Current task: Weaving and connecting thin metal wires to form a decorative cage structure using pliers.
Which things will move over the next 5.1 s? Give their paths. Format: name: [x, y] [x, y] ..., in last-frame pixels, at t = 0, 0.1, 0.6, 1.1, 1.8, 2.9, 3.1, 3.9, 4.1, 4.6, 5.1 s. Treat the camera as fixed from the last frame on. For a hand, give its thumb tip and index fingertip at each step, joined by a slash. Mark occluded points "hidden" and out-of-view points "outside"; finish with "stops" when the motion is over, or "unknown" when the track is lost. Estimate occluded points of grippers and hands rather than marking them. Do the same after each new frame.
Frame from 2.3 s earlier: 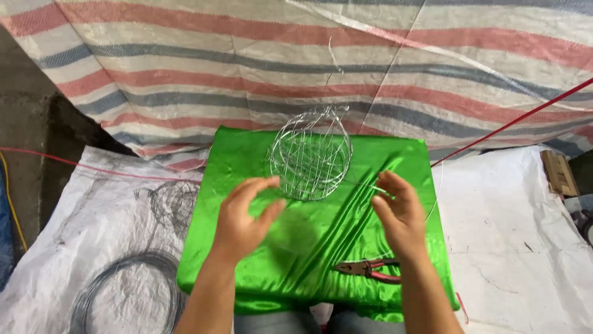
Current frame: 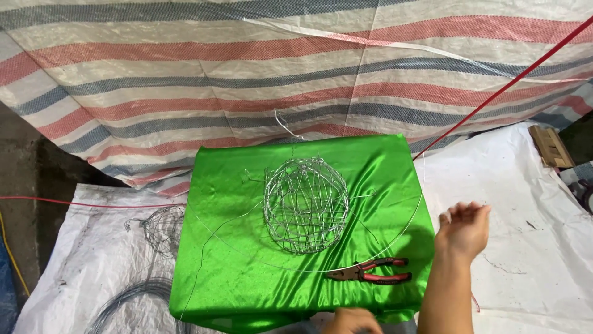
teardrop-shaped wire cage: [306, 204] [306, 204] [303, 197] [297, 181] [295, 186] [287, 198] [287, 201] stops
left hand: outside [342, 303]/[336, 308] [315, 223]/[305, 209] [290, 179]/[289, 182] [272, 189]/[278, 187] [271, 201]/[277, 196] [272, 206]/[279, 201] [272, 209]/[280, 206] [271, 208]/[278, 204] [277, 208]/[282, 205] [283, 209]/[287, 207]
right hand: [491, 208]/[474, 206] [459, 223]/[450, 225] [385, 248]/[388, 232] [339, 219]/[337, 207] [322, 245]/[321, 231] [347, 245]/[348, 234] [356, 242]/[356, 232] [324, 264]/[320, 259] [335, 257]/[329, 251] [329, 243]/[318, 234] [310, 230]/[312, 228]

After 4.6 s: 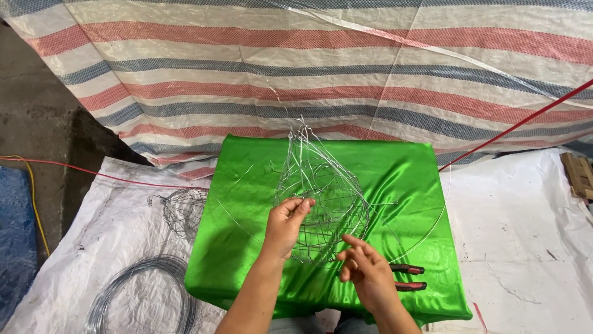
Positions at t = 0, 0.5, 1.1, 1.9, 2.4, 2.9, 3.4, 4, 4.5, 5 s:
teardrop-shaped wire cage: [321, 199] [321, 199] [320, 198] [316, 188] [315, 182] [317, 184] [315, 181] [318, 184] [326, 183] [330, 187]
left hand: [307, 206]/[312, 203] [313, 207]/[317, 205] [308, 201]/[313, 199] [301, 187]/[301, 182] [333, 239]/[321, 232] [323, 236]/[322, 228] [312, 231]/[328, 226] [320, 230]/[324, 222] [336, 234]/[341, 221] [342, 244]/[352, 230]
right hand: [356, 248]/[344, 236] [338, 232]/[339, 230] [333, 245]/[330, 237] [343, 244]/[344, 236] [340, 246]/[339, 241] [338, 247]/[339, 242] [339, 239]/[340, 235] [343, 246]/[343, 241] [344, 256]/[349, 240] [352, 254]/[356, 250]

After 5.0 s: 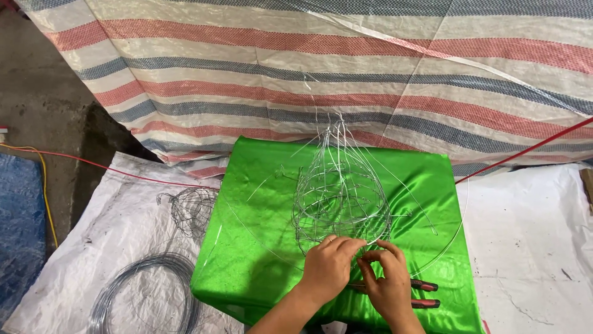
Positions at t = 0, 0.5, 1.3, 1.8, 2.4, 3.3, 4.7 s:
teardrop-shaped wire cage: [341, 195] [342, 193] [336, 191] [320, 187] [302, 186] [304, 186] [307, 195]
red and black pliers: [394, 291] [394, 291] [394, 291] [394, 291] [384, 285] [391, 286] [372, 278]
left hand: [352, 255]/[363, 241] [353, 244]/[341, 226] [349, 215]/[342, 218] [324, 204]/[320, 202] [318, 202]/[305, 205] [326, 221]/[312, 214] [337, 244]/[323, 236]
right hand: [361, 264]/[364, 260] [365, 256]/[370, 251] [359, 258]/[361, 248] [386, 268]/[393, 253] [382, 302]/[385, 274] [382, 293]/[391, 279] [365, 285]/[355, 273]

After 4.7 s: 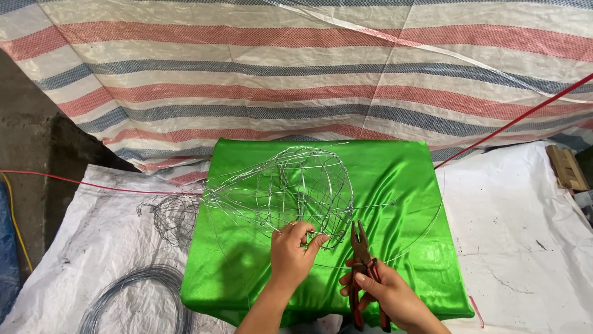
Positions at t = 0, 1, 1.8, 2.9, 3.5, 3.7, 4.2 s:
teardrop-shaped wire cage: [295, 192] [298, 193] [310, 198] [339, 202] [310, 188] [303, 189] [297, 189]
red and black pliers: [364, 269] [373, 249] [372, 261] [415, 263] [396, 258] [376, 250] [358, 239]
left hand: [328, 238]/[313, 232] [321, 243]/[309, 235] [317, 251]/[306, 241] [356, 250]/[350, 247] [334, 238]/[323, 232] [322, 234]/[311, 228] [308, 232]/[298, 227]
right hand: [358, 276]/[348, 265] [369, 264]/[366, 243] [370, 273]/[365, 259] [407, 273]/[414, 271] [399, 269]/[398, 255] [380, 257]/[377, 241] [349, 243]/[347, 223]

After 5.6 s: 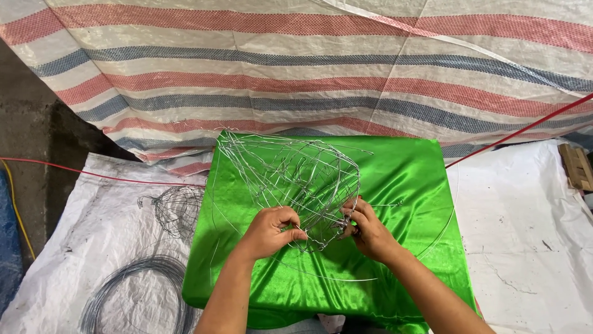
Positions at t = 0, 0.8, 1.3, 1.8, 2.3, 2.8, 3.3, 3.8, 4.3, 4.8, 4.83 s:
teardrop-shaped wire cage: [301, 186] [304, 187] [306, 187] [311, 188] [313, 185] [301, 185] [302, 184] [302, 183] [300, 182] [304, 175] [303, 175]
red and black pliers: [356, 230] [358, 234] [361, 247] [370, 256] [387, 253] [395, 254] [387, 265] [416, 261] [425, 254] [432, 262] [432, 262]
long curved wire strand: [372, 279] [372, 279] [372, 279] [372, 279] [372, 279] [389, 281] [368, 271] [362, 285] [362, 285] [362, 285] [356, 286]
left hand: [308, 237]/[297, 231] [309, 239]/[298, 233] [311, 240]/[301, 232] [319, 242]/[309, 235] [329, 242]/[320, 235] [319, 236]/[307, 229] [321, 238]/[311, 232] [322, 237]/[311, 231] [321, 235]/[311, 230] [324, 228]/[311, 220] [324, 228]/[310, 220]
right hand: [345, 227]/[342, 210] [343, 232]/[344, 222] [353, 249]/[352, 236] [370, 264]/[371, 251] [391, 255]/[391, 244] [383, 254]/[384, 236] [376, 267]/[370, 246] [403, 265]/[404, 250] [418, 263]/[430, 238] [331, 329]/[318, 301] [332, 327]/[321, 305]

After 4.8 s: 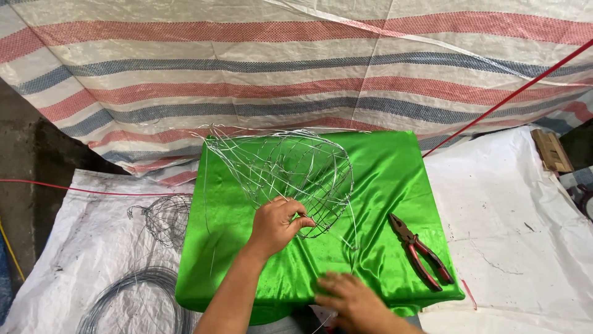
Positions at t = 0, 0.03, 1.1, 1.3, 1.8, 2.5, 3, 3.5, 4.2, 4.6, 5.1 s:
teardrop-shaped wire cage: [293, 174] [292, 174] [220, 143] [247, 175] [259, 192] [268, 194] [259, 191] [279, 193] [317, 212] [331, 229] [336, 233]
long curved wire strand: [350, 276] [349, 278] [407, 172] [380, 209] [394, 262] [389, 279] hidden hidden hidden hidden hidden
short wire piece with twisted end: [339, 237] [339, 237] [339, 237] [339, 237] [339, 237] [339, 237] [339, 237] hidden hidden [352, 215] [351, 217]
left hand: [315, 223]/[302, 217] [314, 223]/[301, 216] [250, 237]/[228, 224] [263, 244]/[248, 236] [276, 276]/[260, 262] [287, 272]/[273, 259] [281, 267]/[265, 256] [310, 262]/[292, 256] [341, 297]/[321, 287] [349, 323]/[327, 314] [346, 328]/[326, 317]
right hand: [329, 323]/[315, 297] [329, 321]/[318, 301] [459, 193]/[454, 185] [444, 227]/[440, 225] [437, 226]/[433, 212] [435, 218]/[428, 205] [362, 265]/[357, 243] [374, 245]/[377, 229] [333, 224]/[344, 195] [348, 207]/[350, 187] [360, 204]/[361, 203]

